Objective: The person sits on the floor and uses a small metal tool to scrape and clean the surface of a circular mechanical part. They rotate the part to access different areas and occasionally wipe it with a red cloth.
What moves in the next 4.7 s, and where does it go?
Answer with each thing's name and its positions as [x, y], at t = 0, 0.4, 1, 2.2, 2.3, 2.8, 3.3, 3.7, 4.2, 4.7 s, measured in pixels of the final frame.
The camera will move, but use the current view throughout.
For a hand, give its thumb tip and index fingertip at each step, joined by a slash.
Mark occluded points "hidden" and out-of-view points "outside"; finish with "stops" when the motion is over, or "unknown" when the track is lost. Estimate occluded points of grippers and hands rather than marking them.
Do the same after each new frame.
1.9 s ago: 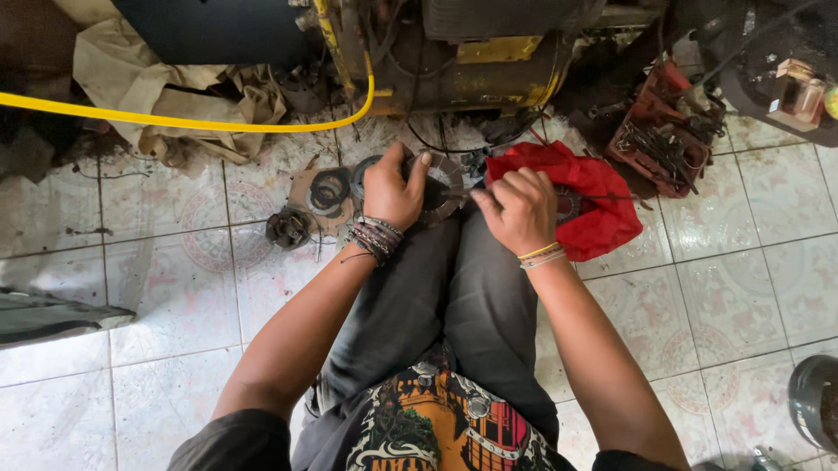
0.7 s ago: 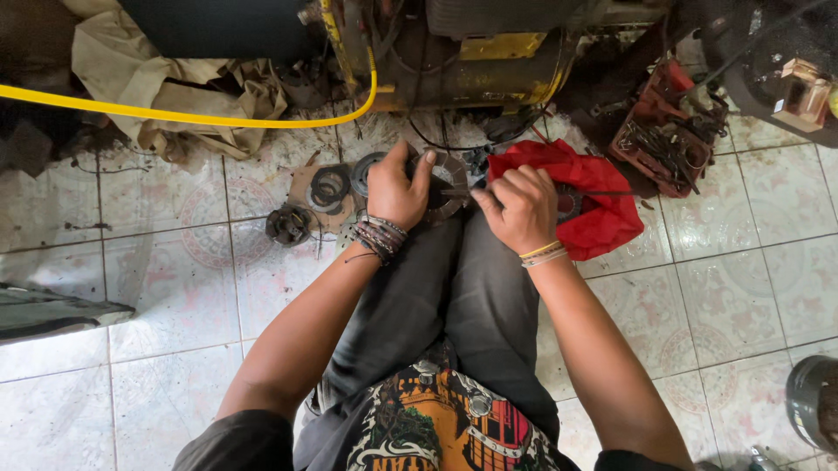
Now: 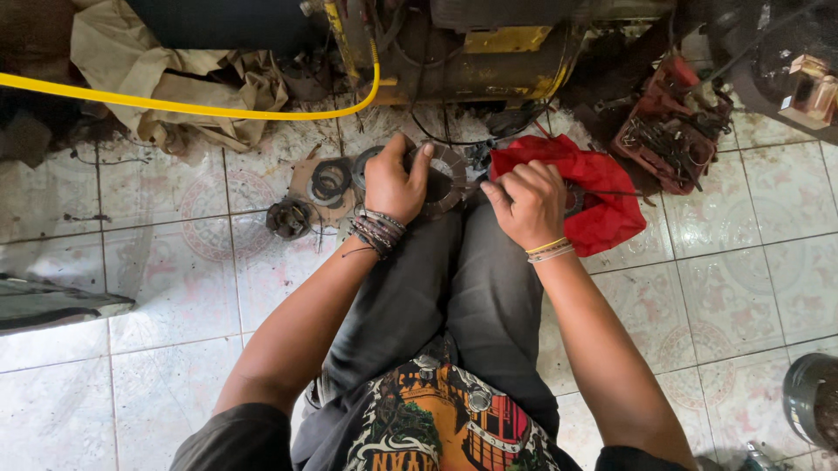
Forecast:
thin metal hacksaw blade: [550, 190] [548, 188] [552, 190] [553, 188] [534, 185] [552, 190] [536, 187] [553, 190] [532, 185] [550, 188]
right hand: [484, 185]/[502, 190] [479, 183]/[499, 189] [485, 184]/[504, 190] [484, 184]/[501, 188] [468, 185]/[487, 189] [485, 185]/[503, 191] [471, 185]/[490, 188] [484, 185]/[502, 190] [465, 184]/[486, 189] [483, 184]/[501, 189]

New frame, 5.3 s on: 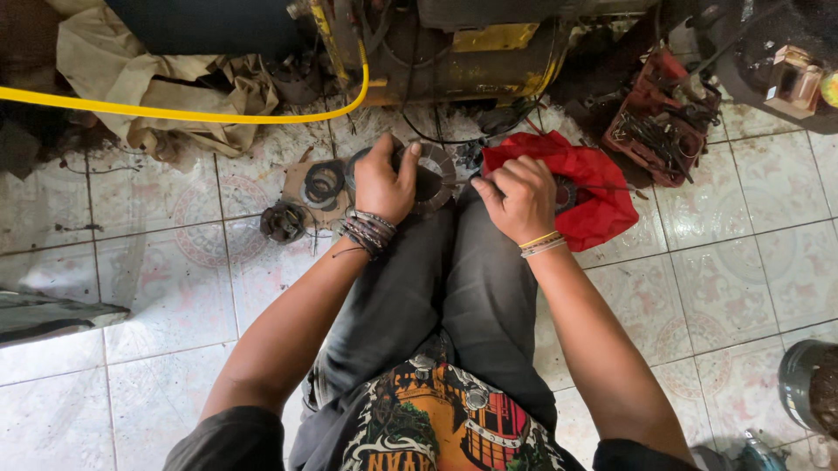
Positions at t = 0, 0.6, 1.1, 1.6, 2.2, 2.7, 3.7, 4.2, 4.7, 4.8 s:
thin metal hacksaw blade: [542, 184] [542, 186] [525, 183] [526, 182] [528, 183] [548, 186] [541, 196] [538, 198] [567, 204] [568, 204]
right hand: [473, 182]/[492, 187] [477, 183]/[494, 188] [459, 181]/[477, 186] [457, 183]/[480, 190] [460, 183]/[479, 187] [480, 182]/[498, 188] [516, 177]/[513, 189] [495, 185]/[492, 181] [504, 193]/[497, 191] [501, 194]/[496, 191]

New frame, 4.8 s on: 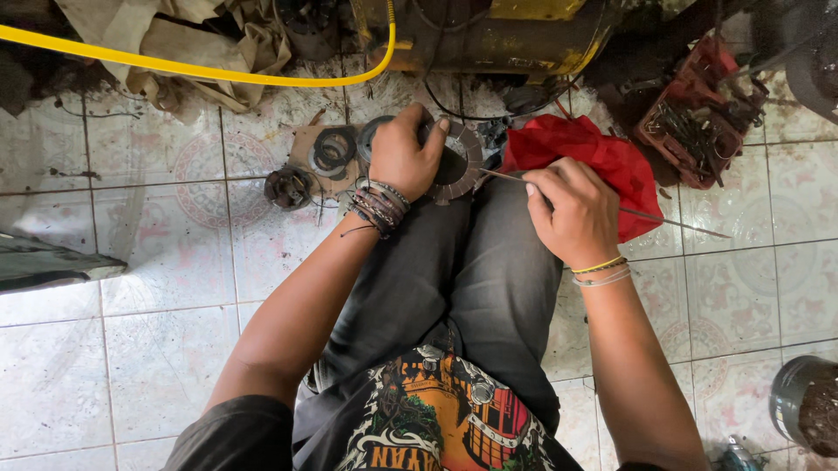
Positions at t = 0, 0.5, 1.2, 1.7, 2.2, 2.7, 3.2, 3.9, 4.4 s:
grooved clutch friction ring: [444, 158] [444, 158] [428, 107] [424, 57] [425, 50] [459, 91] [510, 49] [513, 30] [507, 27]
thin metal hacksaw blade: [605, 204] [595, 194] [562, 129] [582, 85] [526, 81] [525, 106] [536, 126] [534, 124] [522, 124]
left hand: [443, 124]/[431, 129] [441, 121]/[431, 129] [441, 79]/[409, 86] outside/[391, 24] [405, 21]/[399, 23] [454, 56]/[458, 57] [498, 80]/[500, 84] [500, 62]/[491, 79] [492, 58]/[483, 76]
right hand: [532, 185]/[526, 181] [543, 183]/[539, 181] [519, 133]/[498, 126] [541, 89]/[524, 80] [525, 64]/[523, 53] [512, 94]/[505, 97] [545, 74]/[530, 79] [556, 75]/[530, 111] [532, 81]/[528, 120]

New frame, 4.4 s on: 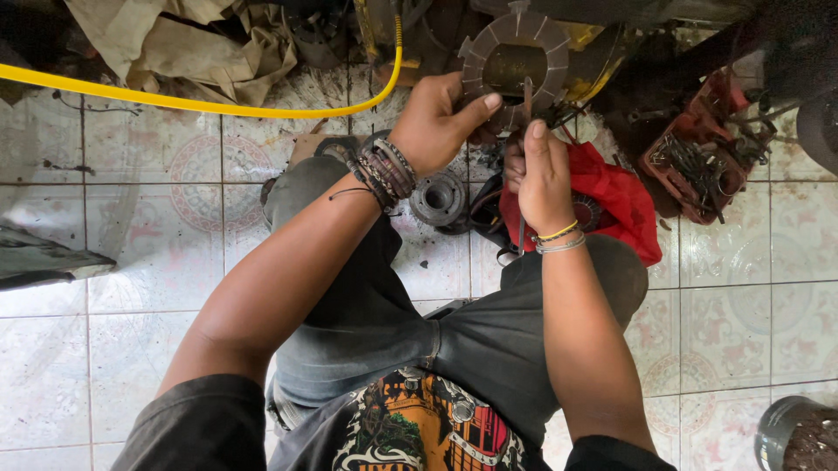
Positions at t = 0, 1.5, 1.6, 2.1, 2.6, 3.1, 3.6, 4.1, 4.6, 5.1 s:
grooved clutch friction ring: [516, 68] [497, 51] [493, 48] [495, 50] [504, 59] [503, 58] [504, 56] [485, 43] [488, 42] [497, 57]
thin metal hacksaw blade: [525, 165] [512, 144] [510, 141] [513, 140] stops
left hand: [498, 98]/[488, 114] [482, 81]/[469, 100] [478, 75]/[462, 97] [479, 76]/[471, 92] [489, 92]/[487, 97] [485, 89]/[487, 97] [483, 86]/[485, 92] [467, 75]/[469, 77] [475, 75]/[475, 86] [475, 82]/[478, 92]
right hand: [537, 124]/[531, 161] [514, 116]/[510, 86] [513, 117]/[515, 83] [514, 115]/[520, 82] [518, 108]/[511, 93] [513, 112]/[518, 87] [512, 110]/[532, 69] [507, 116]/[528, 71] [517, 119]/[515, 88] [515, 110]/[514, 80]

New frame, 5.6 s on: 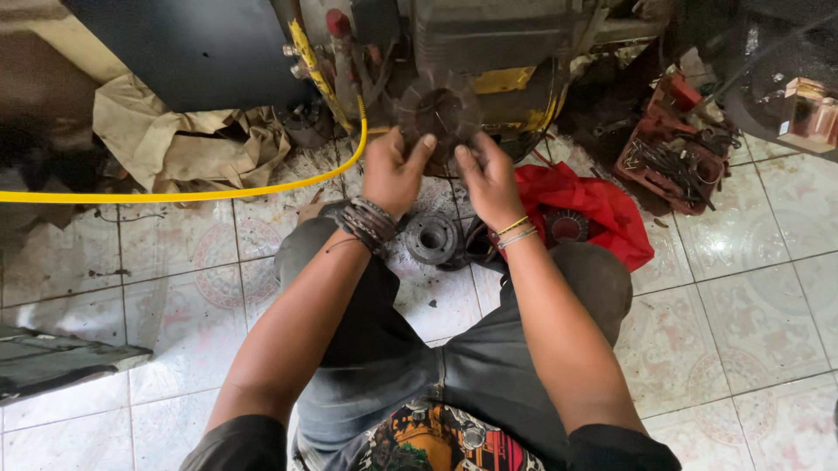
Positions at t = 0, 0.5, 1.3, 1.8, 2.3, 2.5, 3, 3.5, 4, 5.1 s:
grooved clutch friction ring: [439, 113] [445, 115] [425, 99] [432, 102] [437, 106] [435, 106] [445, 110] stops
left hand: [422, 141]/[422, 143] [431, 139]/[435, 146] [419, 125]/[426, 133] [425, 128]/[432, 136] [432, 127]/[437, 132] [429, 132]/[434, 144] [437, 135]/[442, 143] [432, 136]/[432, 138] stops
right hand: [460, 147]/[450, 137] [463, 149]/[460, 153] [482, 154]/[483, 123] [473, 156]/[478, 120] [472, 150]/[476, 120] [468, 152]/[471, 120] [468, 147]/[467, 122] [467, 147]/[464, 134] [463, 150]/[470, 120] [469, 149]/[470, 125]

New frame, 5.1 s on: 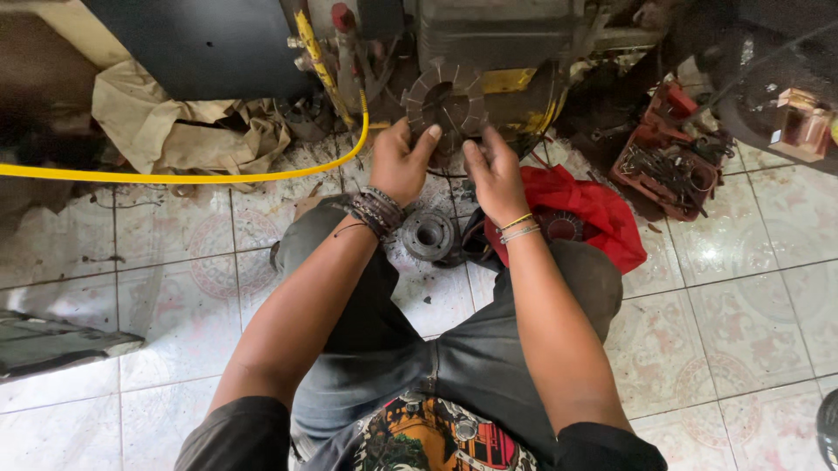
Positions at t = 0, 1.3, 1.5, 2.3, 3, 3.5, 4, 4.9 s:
grooved clutch friction ring: [444, 106] [417, 82] [422, 83] [435, 94] [406, 78] [413, 84] [416, 82] [407, 82]
left hand: [428, 129]/[429, 135] [411, 107]/[417, 113] [418, 108]/[424, 113] [422, 118]/[426, 125] [407, 102]/[411, 118] [405, 109]/[412, 118] [412, 107]/[420, 114] [408, 107]/[413, 118]
right hand: [468, 143]/[469, 120] [473, 150]/[457, 137] [474, 146]/[457, 137] [464, 141]/[452, 154] [471, 154]/[458, 164] [474, 153]/[460, 150] [466, 149]/[458, 140] [456, 147]/[454, 136]

